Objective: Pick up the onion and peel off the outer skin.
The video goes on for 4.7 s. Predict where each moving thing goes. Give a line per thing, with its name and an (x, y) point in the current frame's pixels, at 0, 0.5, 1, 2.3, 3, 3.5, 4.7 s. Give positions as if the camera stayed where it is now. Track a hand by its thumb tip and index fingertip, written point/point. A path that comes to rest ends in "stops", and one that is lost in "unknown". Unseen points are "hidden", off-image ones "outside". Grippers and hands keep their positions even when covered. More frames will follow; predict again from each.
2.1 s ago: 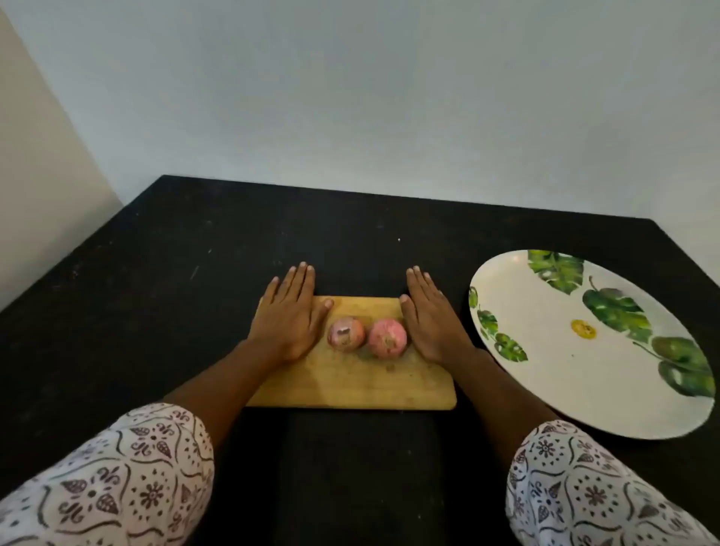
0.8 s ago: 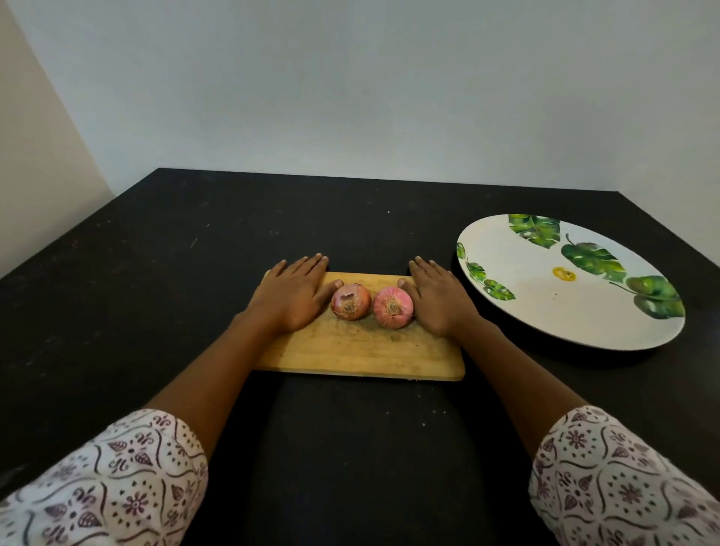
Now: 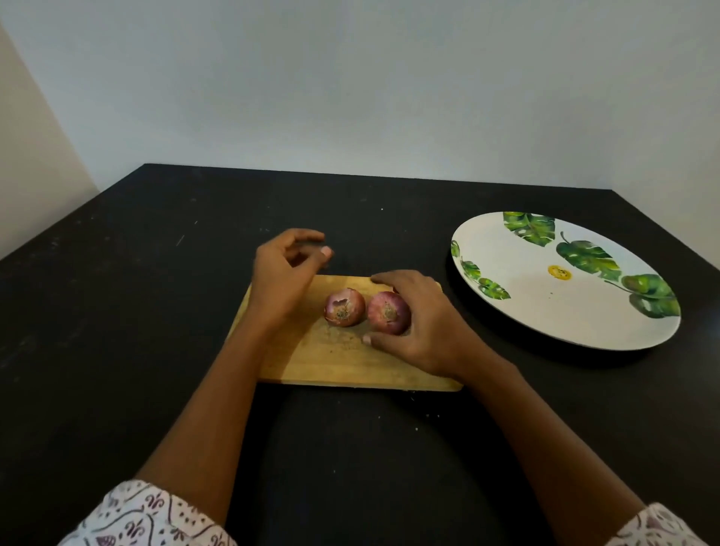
pink-red onion: (388, 312) (398, 278) (397, 276) (410, 264) (397, 275) (405, 268) (402, 273)
left hand: (326, 250)/(323, 234) (381, 276)/(381, 252) (386, 274)/(375, 237) (379, 262)/(369, 221) (381, 262)/(362, 220) (350, 249)/(338, 224) (379, 261)/(348, 228)
right hand: (362, 335)/(370, 280) (405, 269)/(390, 264) (409, 266)/(383, 255) (427, 252)/(400, 248) (410, 265)/(384, 254) (426, 251)/(387, 253) (393, 282)/(402, 250)

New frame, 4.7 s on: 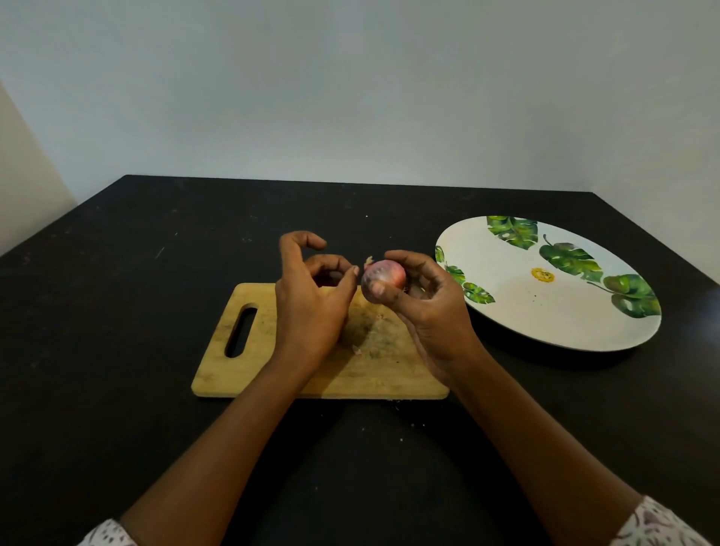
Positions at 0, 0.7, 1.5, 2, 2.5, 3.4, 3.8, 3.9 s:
pink-red onion: (384, 280) (375, 286) (387, 285) (383, 279) (406, 265) (387, 289) (378, 289) (376, 288)
left hand: (359, 269)/(326, 237) (351, 272)/(346, 253) (374, 273)/(353, 228) (363, 276)/(331, 256) (375, 283)/(355, 258) (371, 274)/(355, 245) (357, 269)/(344, 257) (353, 268)/(338, 258)
right hand: (373, 290)/(383, 258) (360, 302)/(378, 266) (407, 261)/(376, 264) (390, 276)/(387, 253) (424, 254)/(405, 242) (403, 255)/(367, 271) (387, 279)/(374, 267) (372, 290)/(378, 267)

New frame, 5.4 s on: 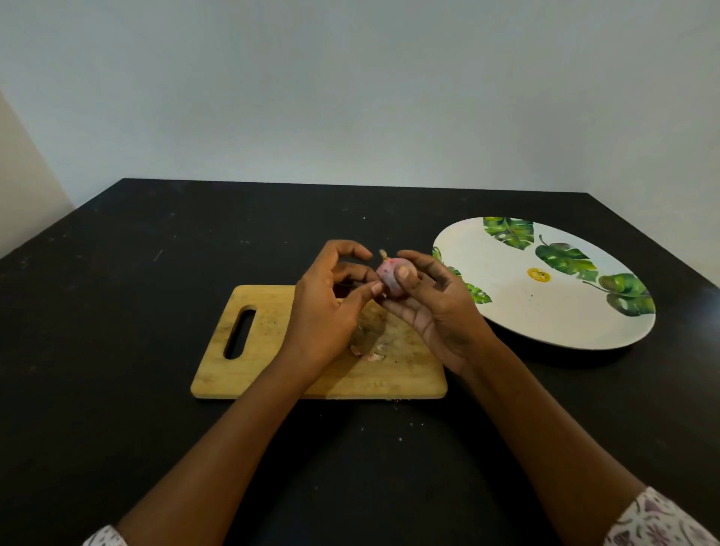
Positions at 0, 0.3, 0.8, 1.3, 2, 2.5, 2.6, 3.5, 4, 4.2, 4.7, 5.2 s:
pink-red onion: (396, 277) (398, 272) (379, 285) (381, 288) (381, 287) (383, 283) (384, 283) (388, 292) (415, 299) (416, 305) (406, 301) (411, 278)
left hand: (380, 281)/(373, 253) (387, 288)/(385, 272) (390, 303)/(383, 245) (384, 304)/(375, 246) (385, 305)/(375, 234) (387, 299)/(365, 231) (379, 284)/(357, 232) (367, 273)/(354, 242) (396, 301)/(385, 238) (405, 314)/(398, 246) (386, 287)/(365, 255) (369, 274)/(358, 249)
right hand: (402, 271)/(394, 256) (409, 263)/(396, 253) (393, 276)/(375, 263) (385, 283)/(372, 267) (387, 281)/(376, 265) (389, 286)/(378, 261) (384, 292)/(379, 258) (398, 261)/(361, 282) (408, 259)/(390, 313) (398, 271)/(396, 323) (396, 266)/(380, 306) (420, 252)/(386, 273)

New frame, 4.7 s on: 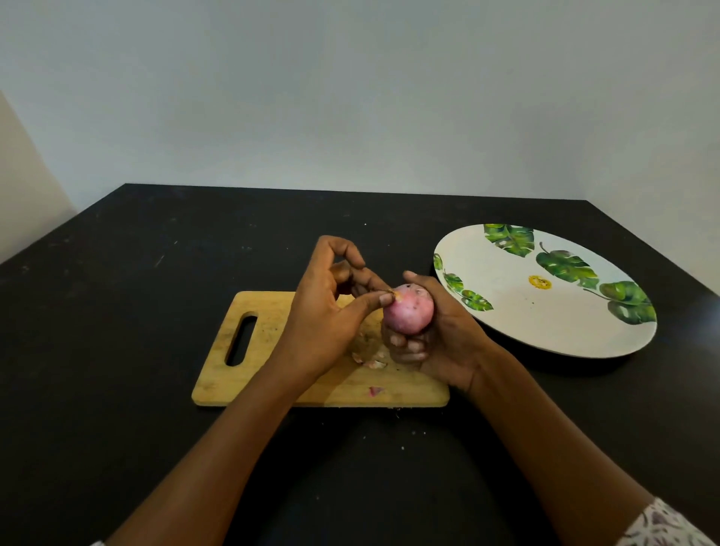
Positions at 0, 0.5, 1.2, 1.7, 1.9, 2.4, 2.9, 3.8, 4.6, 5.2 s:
pink-red onion: (408, 308) (412, 285) (402, 298) (388, 293) (384, 293) (394, 283) (393, 282) (388, 289) (386, 289) (391, 281)
left hand: (388, 295)/(368, 263) (371, 281)/(361, 257) (393, 291)/(378, 247) (367, 284)/(355, 265) (361, 281)/(350, 281) (360, 280)/(351, 274) (379, 282)/(361, 246) (374, 286)/(364, 240) (369, 288)/(363, 257) (412, 305)/(378, 241)
right hand: (399, 274)/(382, 313) (422, 259)/(388, 280) (406, 267)/(371, 292) (402, 267)/(373, 275) (399, 271)/(375, 274) (388, 294)/(405, 255) (410, 269)/(385, 265) (402, 277)/(378, 270) (400, 278)/(382, 269) (409, 269)/(385, 262)

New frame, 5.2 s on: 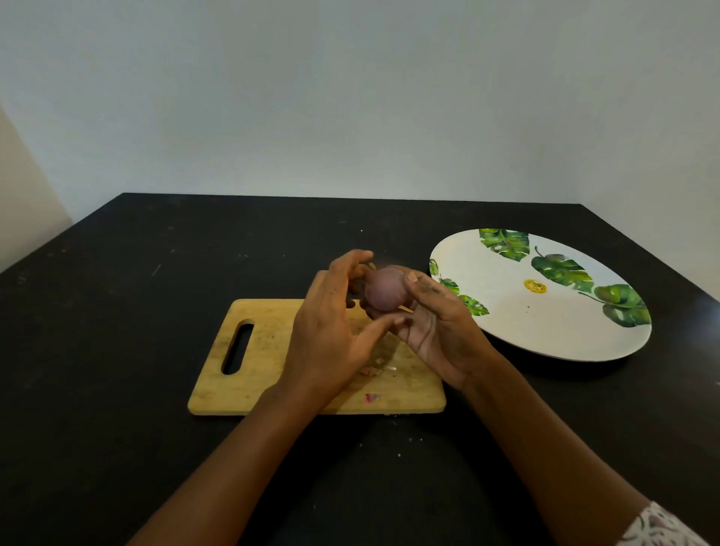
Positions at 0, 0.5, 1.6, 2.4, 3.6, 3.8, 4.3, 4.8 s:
left hand: (407, 311)/(372, 249) (386, 318)/(367, 257) (358, 271)/(327, 221) (382, 313)/(367, 256) (365, 272)/(330, 227) (366, 285)/(347, 244) (356, 293)/(328, 287) (359, 282)/(341, 260)
right hand: (404, 276)/(380, 269) (395, 284)/(373, 275) (404, 276)/(383, 268) (391, 286)/(377, 272) (387, 293)/(386, 264) (387, 291)/(382, 265) (387, 296)/(363, 277) (385, 306)/(367, 270)

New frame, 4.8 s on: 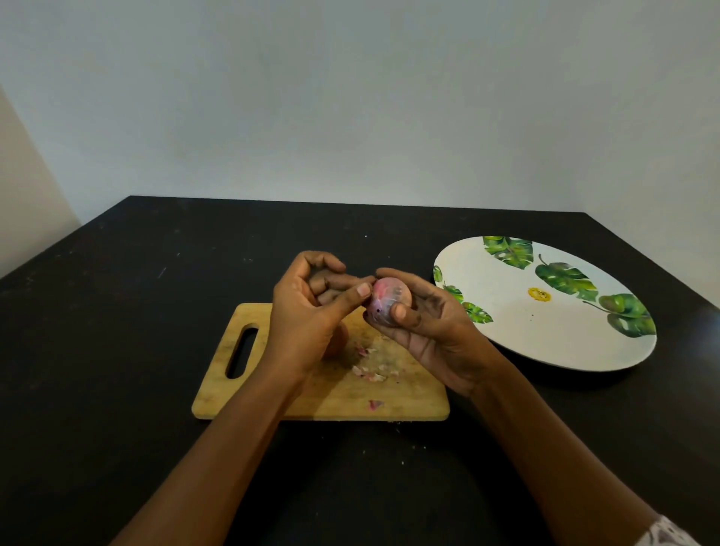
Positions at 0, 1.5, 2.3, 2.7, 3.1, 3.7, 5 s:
pink-red onion: (388, 301) (376, 284) (390, 286) (392, 285) (388, 291) (395, 291) (394, 295)
left hand: (365, 288)/(346, 266) (358, 272)/(357, 256) (384, 301)/(359, 247) (365, 285)/(346, 247) (383, 297)/(364, 255) (383, 302)/(377, 257) (387, 317)/(386, 251)
right hand: (390, 313)/(372, 277) (377, 310)/(377, 262) (387, 304)/(383, 269) (393, 300)/(387, 271) (391, 302)/(382, 277) (390, 311)/(391, 273) (379, 323)/(391, 275)

